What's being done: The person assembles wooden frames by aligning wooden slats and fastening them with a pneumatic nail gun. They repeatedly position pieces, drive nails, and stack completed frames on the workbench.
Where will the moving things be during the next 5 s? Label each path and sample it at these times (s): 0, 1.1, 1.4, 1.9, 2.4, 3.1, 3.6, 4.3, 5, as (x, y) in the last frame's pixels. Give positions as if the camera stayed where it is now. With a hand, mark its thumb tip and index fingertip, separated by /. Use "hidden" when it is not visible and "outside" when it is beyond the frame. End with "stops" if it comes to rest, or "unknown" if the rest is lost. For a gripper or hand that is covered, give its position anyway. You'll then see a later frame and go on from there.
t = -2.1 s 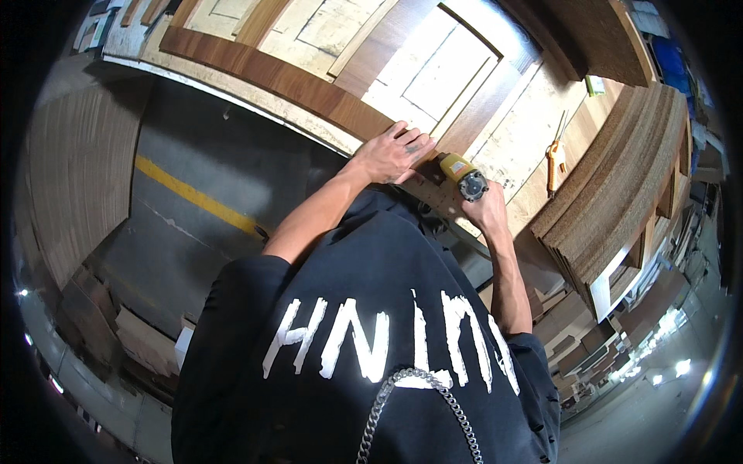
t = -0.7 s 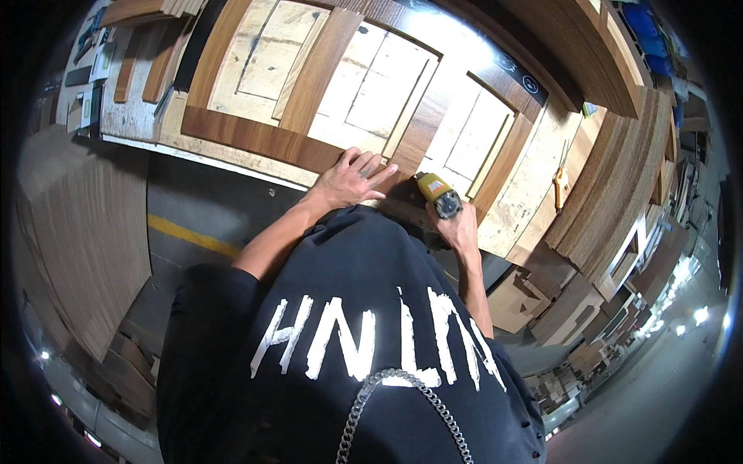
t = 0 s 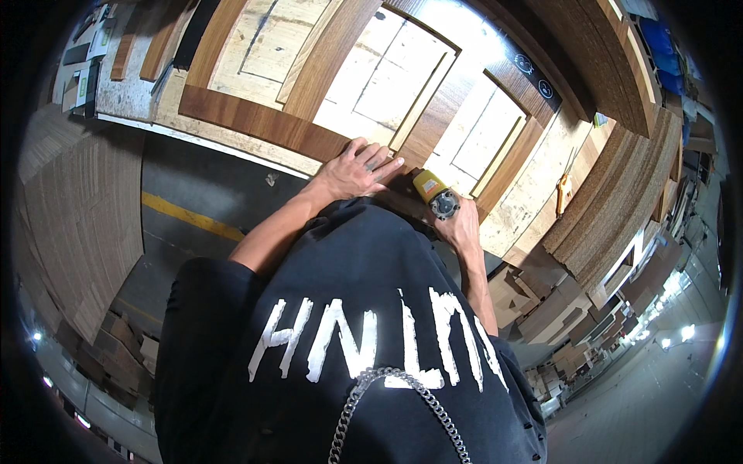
yellow pneumatic nail gun: (435, 194) (435, 210) (419, 201) (338, 123) (330, 130) (320, 143) (311, 135) (321, 150) (203, 93)
left hand: (382, 189)/(403, 160) (326, 159)/(326, 115) (305, 155)/(322, 117) (287, 153)/(308, 115) (290, 150)/(305, 114) (289, 144)/(305, 113) (283, 133)/(301, 110) (223, 121)/(195, 81) (223, 122)/(198, 79)
right hand: (429, 209)/(438, 194) (422, 216)/(431, 206) (405, 209)/(414, 199) (337, 143)/(354, 143) (335, 153)/(349, 149) (331, 167)/(340, 145) (326, 161)/(332, 143) (324, 167)/(339, 157) (225, 113)/(244, 104)

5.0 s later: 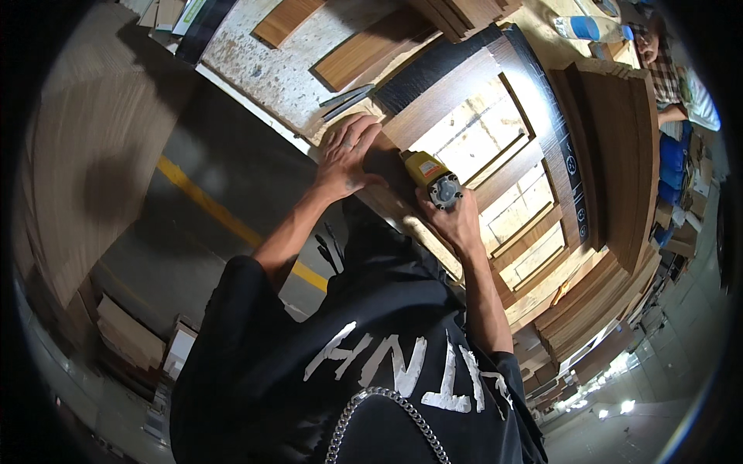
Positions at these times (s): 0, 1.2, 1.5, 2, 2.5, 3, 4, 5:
yellow pneumatic nail gun: (433, 180) (415, 163) (429, 177) (531, 287) (541, 299) stops
wooden frame with three openings: (511, 206) (511, 206) (511, 206) (511, 206) (507, 195) (550, 232) (493, 198) (508, 203)
left hand: (387, 183)/(380, 124) (389, 184)/(382, 129) (384, 177)/(380, 125) (390, 143)/(377, 111) (489, 149)/(483, 118) (489, 144)/(483, 117) (406, 204)/(417, 195) (436, 199)/(410, 206)
right hand: (419, 194)/(430, 189) (406, 180)/(415, 174) (420, 197)/(430, 182) (522, 291)/(527, 284) (541, 273)/(550, 271) (554, 271)/(559, 271) (550, 304)/(542, 285) (541, 266)/(541, 262)

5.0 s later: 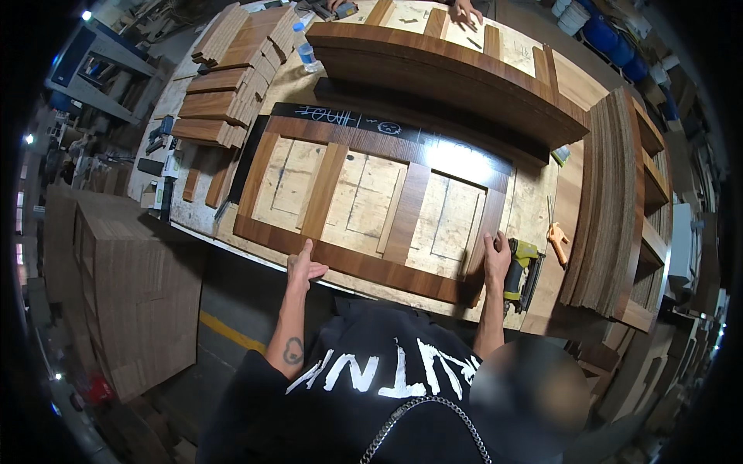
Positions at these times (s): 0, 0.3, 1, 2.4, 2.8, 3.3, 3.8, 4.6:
yellow pneumatic nail gun: (521, 267) (521, 267) (520, 266) (525, 202) (514, 198) (522, 230) (498, 310) (491, 301)
left hand: (308, 238)/(312, 259) (340, 238)/(326, 244) unknown
right hand: (486, 234)/(499, 232) (492, 245)/(500, 243) (500, 283)/(524, 271) (521, 212)/(524, 209) (513, 209)/(517, 208) (516, 240)/(522, 239) (497, 324)/(499, 312) (496, 316)/(496, 300)

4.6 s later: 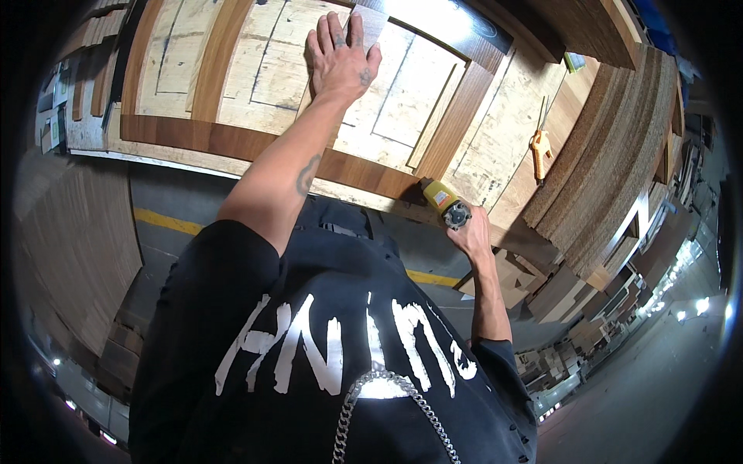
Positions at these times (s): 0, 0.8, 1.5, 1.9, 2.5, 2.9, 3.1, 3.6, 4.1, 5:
yellow pneumatic nail gun: (446, 203) (367, 173) (357, 178) (348, 173) (443, 48) (435, 27) (439, 28) (413, 14) (385, 20) (432, 72)
left hand: (376, 46)/(354, 13) (213, 69)/(185, 63) (216, 70)/(187, 64) (216, 69)/(188, 62) (216, 72)/(187, 66) (216, 75)/(188, 67) (217, 74)/(188, 67) (215, 75)/(188, 67) (219, 74)/(191, 65) (221, 81)/(192, 70)
right hand: (449, 221)/(452, 200) (369, 194)/(372, 171) (358, 200)/(367, 171) (350, 191)/(358, 161) (427, 60)/(445, 65) (419, 39)/(439, 35) (421, 40)/(441, 34) (399, 26)/(417, 23) (369, 33)/(394, 22) (413, 78)/(435, 86)

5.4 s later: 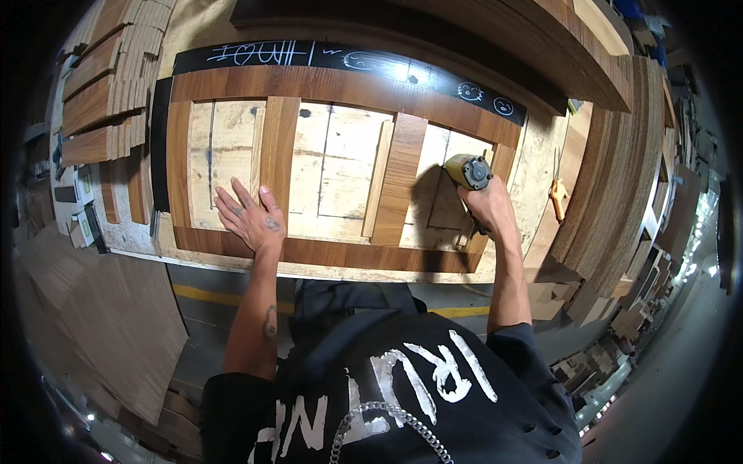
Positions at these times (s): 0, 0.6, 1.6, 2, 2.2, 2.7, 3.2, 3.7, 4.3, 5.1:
yellow pneumatic nail gun: (468, 174) (385, 120) (332, 80) (316, 75) (317, 74) (319, 73) (346, 180) (336, 247) (339, 242) (321, 236)
left hand: (264, 189)/(232, 180) (268, 188)/(236, 180) (279, 185)/(242, 174) (281, 184)/(245, 173) (282, 182)/(246, 172) (278, 180)/(248, 169) (183, 205)/(164, 200) (183, 211)/(163, 204) (181, 212)/(162, 203) (175, 215)/(157, 207)
right hand: (464, 187)/(471, 187) (378, 140)/(385, 124) (330, 99)/(336, 86) (314, 96)/(320, 86) (314, 93)/(324, 82) (315, 97)/(323, 74) (342, 194)/(354, 180) (339, 271)/(342, 240) (340, 266)/(346, 235) (322, 259)/(326, 228)

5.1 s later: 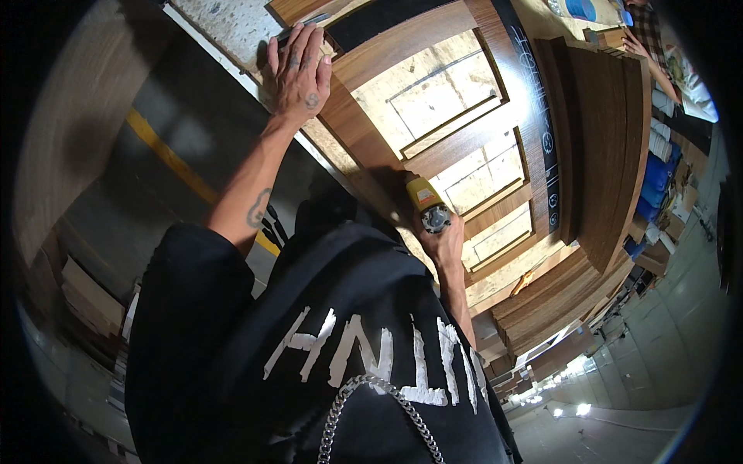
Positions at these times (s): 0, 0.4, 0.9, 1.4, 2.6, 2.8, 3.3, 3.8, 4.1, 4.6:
yellow pneumatic nail gun: (427, 204) (397, 172) (387, 138) (383, 138) (485, 129) (527, 74) (513, 58) (512, 48) (509, 41) (476, 186)
left hand: (327, 56)/(322, 27) (313, 56)/(300, 30) (316, 59)/(303, 33) (313, 60)/(304, 35) (310, 62)/(302, 38) (308, 61)/(298, 37) (309, 61)/(294, 37) (309, 63)/(293, 40) (308, 65)/(293, 41) (310, 56)/(294, 31)
right hand: (416, 221)/(432, 201) (394, 203)/(402, 166) (367, 167)/(385, 136) (370, 167)/(380, 135) (469, 147)/(486, 130) (503, 79)/(514, 80) (495, 59)/(501, 63) (493, 49)/(500, 49) (488, 43)/(495, 41) (466, 197)/(471, 201)

